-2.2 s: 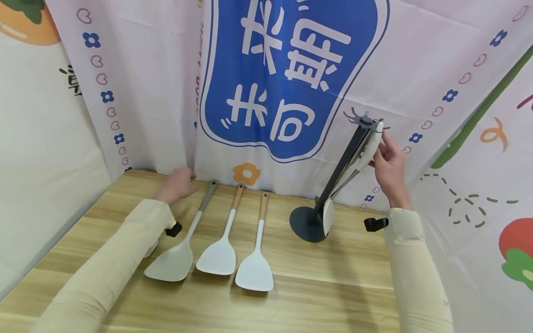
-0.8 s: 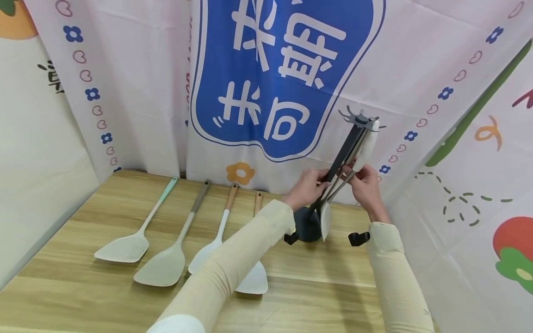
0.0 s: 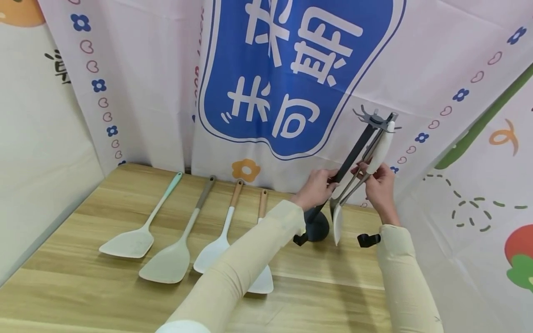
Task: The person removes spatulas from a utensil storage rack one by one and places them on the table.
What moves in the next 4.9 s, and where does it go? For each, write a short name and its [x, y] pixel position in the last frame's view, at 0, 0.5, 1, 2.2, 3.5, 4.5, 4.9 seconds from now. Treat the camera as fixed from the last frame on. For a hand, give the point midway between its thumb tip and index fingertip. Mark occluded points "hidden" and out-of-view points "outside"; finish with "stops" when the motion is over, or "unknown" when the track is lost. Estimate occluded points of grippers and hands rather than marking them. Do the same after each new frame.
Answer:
stainless steel spatula: [354, 176] [355, 178] [359, 181] [360, 186] [363, 201] [364, 220] [361, 231]
right hand: [353, 165] [355, 163] [358, 166] [355, 172] [358, 176] [356, 187] [352, 195]

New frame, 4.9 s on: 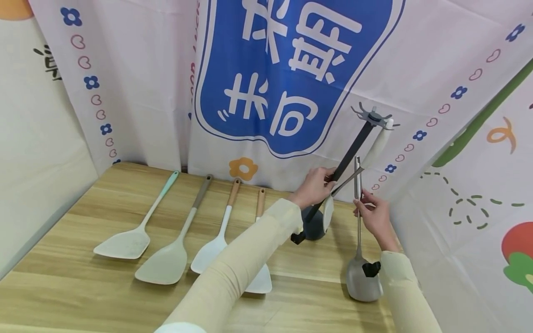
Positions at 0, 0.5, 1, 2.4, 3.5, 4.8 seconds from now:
stainless steel spatula: [359, 229] [357, 239] [358, 247] [357, 260] [355, 264] [355, 267]
right hand: [350, 194] [346, 203] [346, 208] [344, 221] [340, 229] [338, 234]

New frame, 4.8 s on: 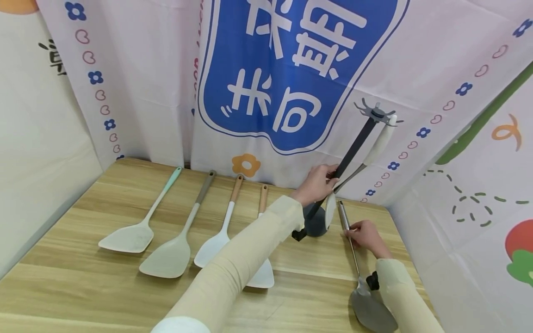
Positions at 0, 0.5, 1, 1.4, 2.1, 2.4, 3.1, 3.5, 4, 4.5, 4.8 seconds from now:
white-handled spatula with metal shaft: [354, 173] [354, 173] [354, 174] [362, 177] [366, 181] [369, 182] [379, 187] [384, 193] [390, 202] [395, 207] [397, 212]
right hand: [339, 231] [360, 179] [354, 159] [358, 160] [363, 162] [367, 161] [376, 166] [379, 172] [384, 179] [388, 185] [390, 188]

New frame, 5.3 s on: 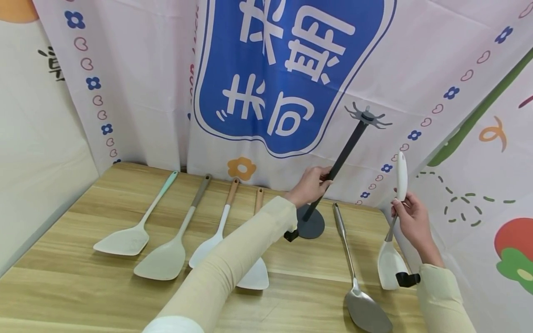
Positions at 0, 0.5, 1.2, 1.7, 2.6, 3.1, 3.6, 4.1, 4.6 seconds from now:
white-handled spatula with metal shaft: [394, 220] [397, 229] [396, 242] [396, 251] [392, 259] [390, 260] [387, 262] [383, 263] [383, 264]
right hand: [385, 194] [387, 202] [384, 214] [384, 220] [378, 228] [375, 230] [368, 233] [363, 235] [364, 236]

